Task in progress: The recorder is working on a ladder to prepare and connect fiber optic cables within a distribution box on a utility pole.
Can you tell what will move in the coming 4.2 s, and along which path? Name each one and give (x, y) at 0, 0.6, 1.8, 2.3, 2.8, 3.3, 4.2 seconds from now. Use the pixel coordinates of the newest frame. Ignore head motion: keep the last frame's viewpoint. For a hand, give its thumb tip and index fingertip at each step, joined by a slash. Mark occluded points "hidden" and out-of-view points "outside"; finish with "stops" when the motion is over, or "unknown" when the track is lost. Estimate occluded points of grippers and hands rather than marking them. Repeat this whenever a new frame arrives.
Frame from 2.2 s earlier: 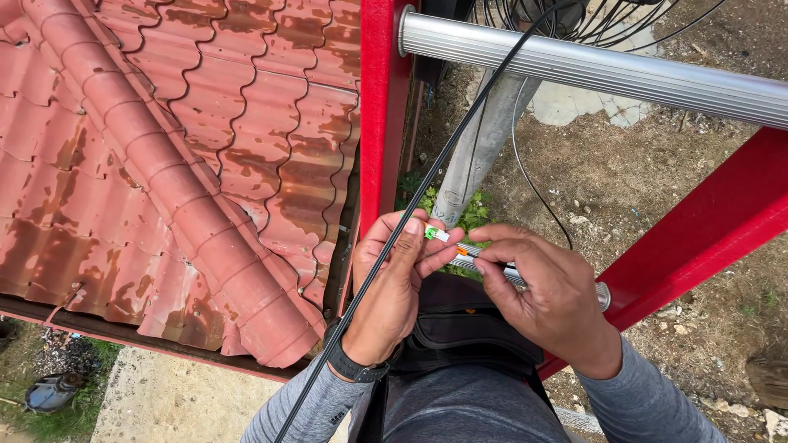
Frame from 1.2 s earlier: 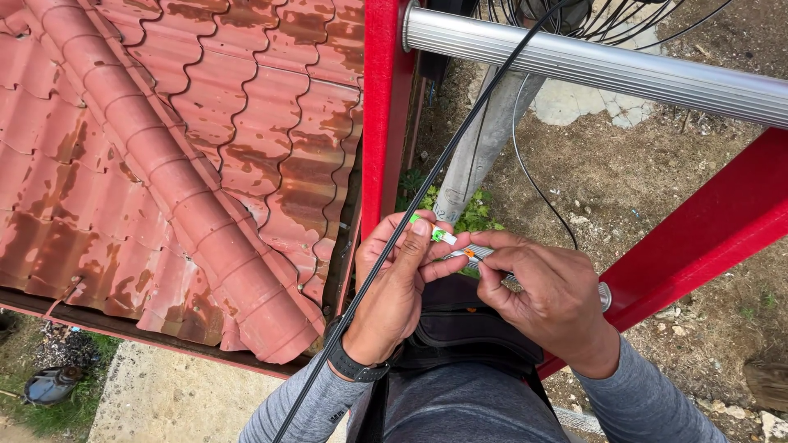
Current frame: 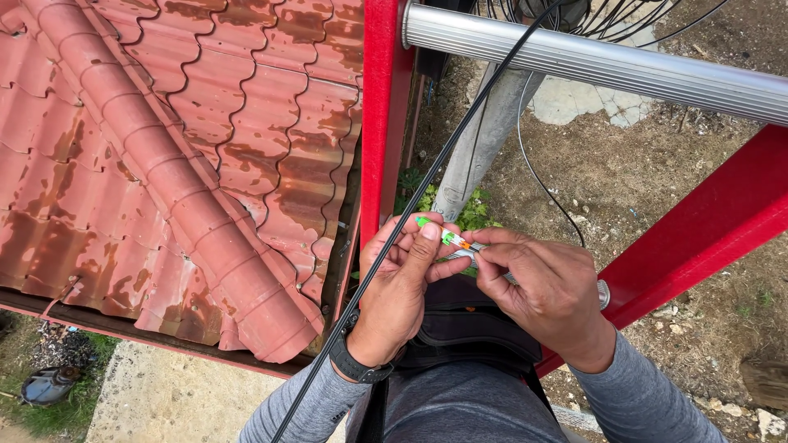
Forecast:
green and white fiber connector: (441, 233) (445, 233) (448, 235) (453, 237) (454, 237) (452, 239) (458, 248)
thin black fiber optic cable: (544, 187) (548, 187) (548, 189) (537, 194) (528, 187) (513, 182) (508, 171)
left hand: (429, 227)/(442, 219) (434, 230)/(446, 220) (439, 234)/(449, 222) (442, 234)/(447, 231) (438, 233)/(445, 231) (447, 236)/(451, 229) (434, 236)/(433, 262)
right hand: (479, 256)/(488, 256) (477, 256)/(486, 251) (477, 261)/(487, 248) (470, 265)/(468, 221) (471, 247)/(479, 232) (479, 251)/(471, 234) (484, 260)/(481, 243)

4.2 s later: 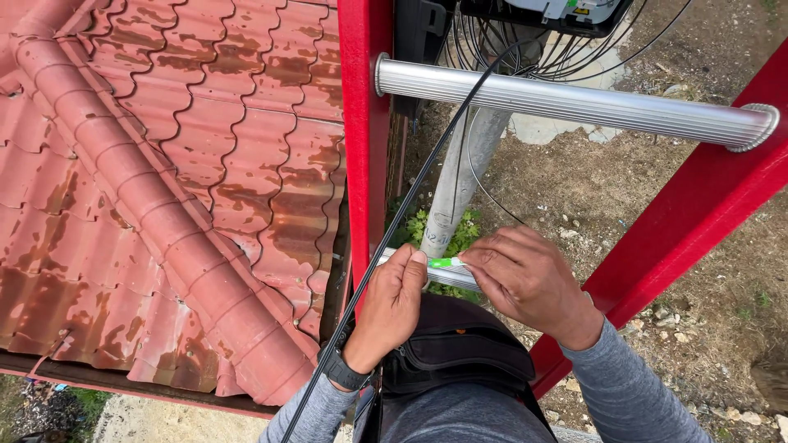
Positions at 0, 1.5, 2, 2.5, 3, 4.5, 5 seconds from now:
green and white fiber connector: (442, 262) (734, 255) (713, 302) hidden hidden (497, 200) (516, 166)
thin black fiber optic cable: (483, 188) (541, 182) (535, 196) (493, 169) outside (502, 5) outside
left hand: (419, 251)/(421, 276) (342, 315)/(329, 300) (468, 145)/(479, 129) (475, 67)/(493, 59) (513, 50)/(534, 52) outside outside
right hand: (467, 272)/(463, 255) (690, 235)/(714, 229) (676, 268)/(679, 271) (524, 245)/(530, 225) (564, 7)/(544, 17) (526, 198)/(529, 189) outside

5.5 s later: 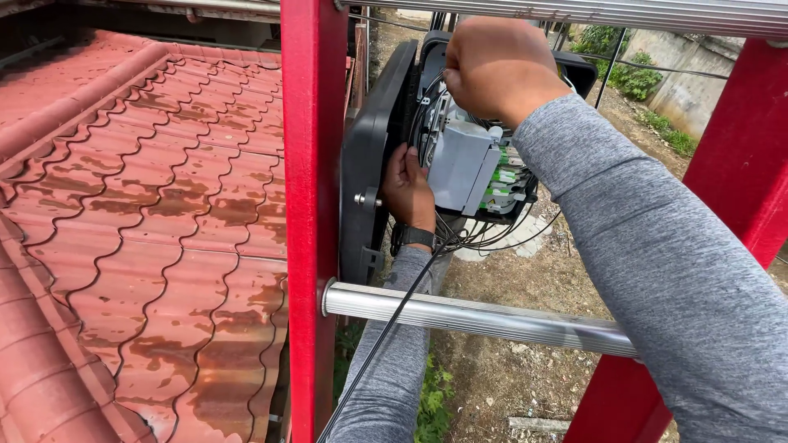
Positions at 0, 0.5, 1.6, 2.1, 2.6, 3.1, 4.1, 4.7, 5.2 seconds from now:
green and white fiber connector: (492, 285) (506, 249) hidden (561, 202) (458, 242) (499, 203) hidden hidden hidden
thin black fiber optic cable: (431, 91) (432, 97) (473, 83) (473, 88) (493, 155) (478, 130) (450, 194) (439, 190) (441, 193)
left hand: (412, 152)/(408, 144) (428, 141)/(424, 119) (450, 152)/(429, 124) (457, 154)/(458, 146) (494, 183)/(503, 186) (482, 154)/(489, 152) (461, 231)/(455, 219) (451, 244)/(445, 233) (451, 242)/(444, 231)
right hand: (451, 78)/(453, 75) (460, 80)/(460, 79) (499, 79)/(521, 84) (482, 77)/(499, 82) (493, 131)/(510, 105) outside (547, 207)/(561, 196) (567, 160)/(572, 159) (565, 162)/(561, 166)

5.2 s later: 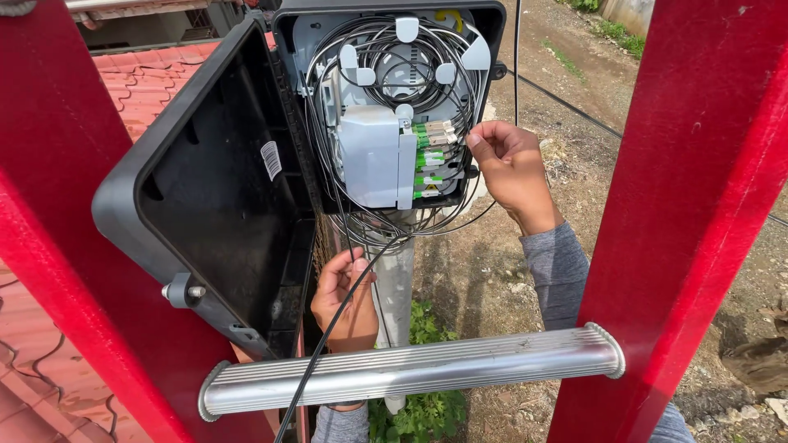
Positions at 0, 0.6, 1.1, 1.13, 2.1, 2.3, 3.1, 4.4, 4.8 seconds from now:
left hand: (365, 263)/(357, 250) (369, 267)/(361, 253) (367, 271)/(357, 258) (368, 271)/(357, 258) (378, 267)/(368, 251) (370, 266)/(363, 247) (370, 274)/(362, 258) (370, 281)/(358, 266) (369, 279)/(361, 266)
right hand: (472, 136)/(470, 140) (459, 146)/(468, 136) (458, 150)/(466, 154) (458, 150)/(466, 155) (434, 187)/(447, 170) (439, 220)/(441, 211) (422, 190)/(423, 180) (421, 188)/(420, 183) (434, 184)/(432, 175)

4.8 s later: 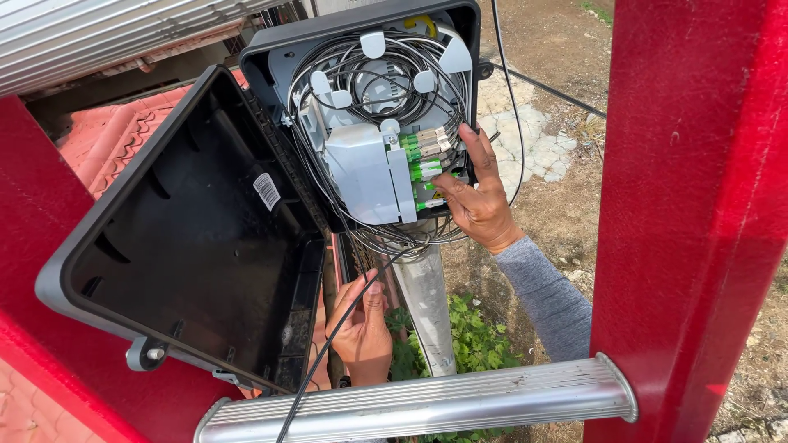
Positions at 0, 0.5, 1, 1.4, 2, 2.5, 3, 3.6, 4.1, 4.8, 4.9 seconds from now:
green and white fiber connector: hidden hidden hidden hidden (352, 280) (385, 260) (425, 206) (437, 177) (437, 178) (432, 178) (429, 180)
thin black fiber optic cable: (347, 234) (352, 231) (353, 230) (355, 229) (372, 142) (404, 134) (435, 113) (427, 110) (414, 112) stops
left hand: (376, 288)/(369, 274) (380, 286)/(376, 272) (383, 286)/(380, 272) (383, 287)/(377, 271) (370, 276)/(337, 259) (396, 270)/(381, 256) (404, 266)/(402, 248) (398, 268)/(400, 254) stops
right hand: (438, 184)/(434, 177) (430, 186)/(425, 190) (441, 186)/(429, 179) (437, 185)/(425, 183) (367, 275)/(355, 256) (405, 250)/(382, 241) (451, 208)/(432, 196) (450, 177)/(447, 166) (450, 180)/(451, 169) (443, 184)/(440, 177) (437, 183)/(436, 179)

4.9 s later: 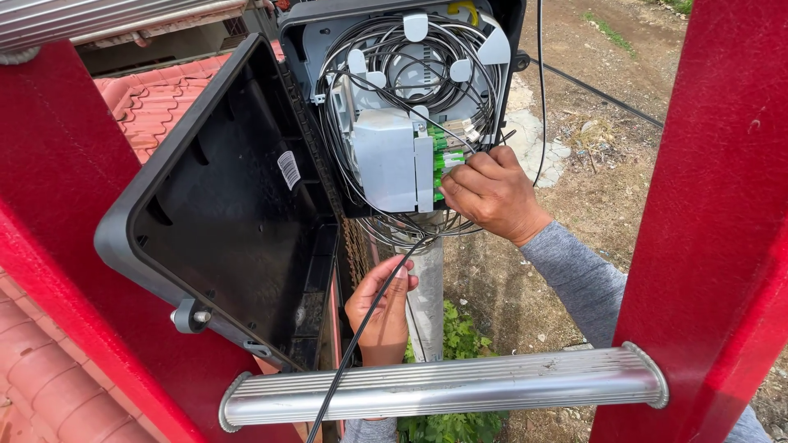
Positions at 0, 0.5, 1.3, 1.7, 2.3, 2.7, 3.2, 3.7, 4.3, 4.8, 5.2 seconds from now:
thin black fiber optic cable: (426, 118) (421, 111) (378, 86) (320, 89) (308, 104) (307, 117) (303, 118) (356, 122) (377, 80) (383, 95) (373, 54)
left hand: (404, 275)/(402, 259) (408, 275)/(404, 257) (389, 266)/(386, 251) (329, 169)/(320, 157) (320, 137)/(307, 117) (327, 145)/(311, 123) (324, 143)/(306, 118) (337, 162)/(311, 137) (350, 118)/(339, 114) (329, 108)/(322, 106) (333, 87)/(326, 78)
right hand: (445, 187)/(446, 183) (454, 193)/(459, 179) (433, 93)/(438, 84) (346, 104)/(349, 90) (340, 79)/(311, 74) (321, 90)/(320, 87) (318, 97)/(310, 97) (383, 103)/(363, 74) (437, 94)/(453, 53) (444, 152)/(460, 140) (434, 89)/(434, 80)

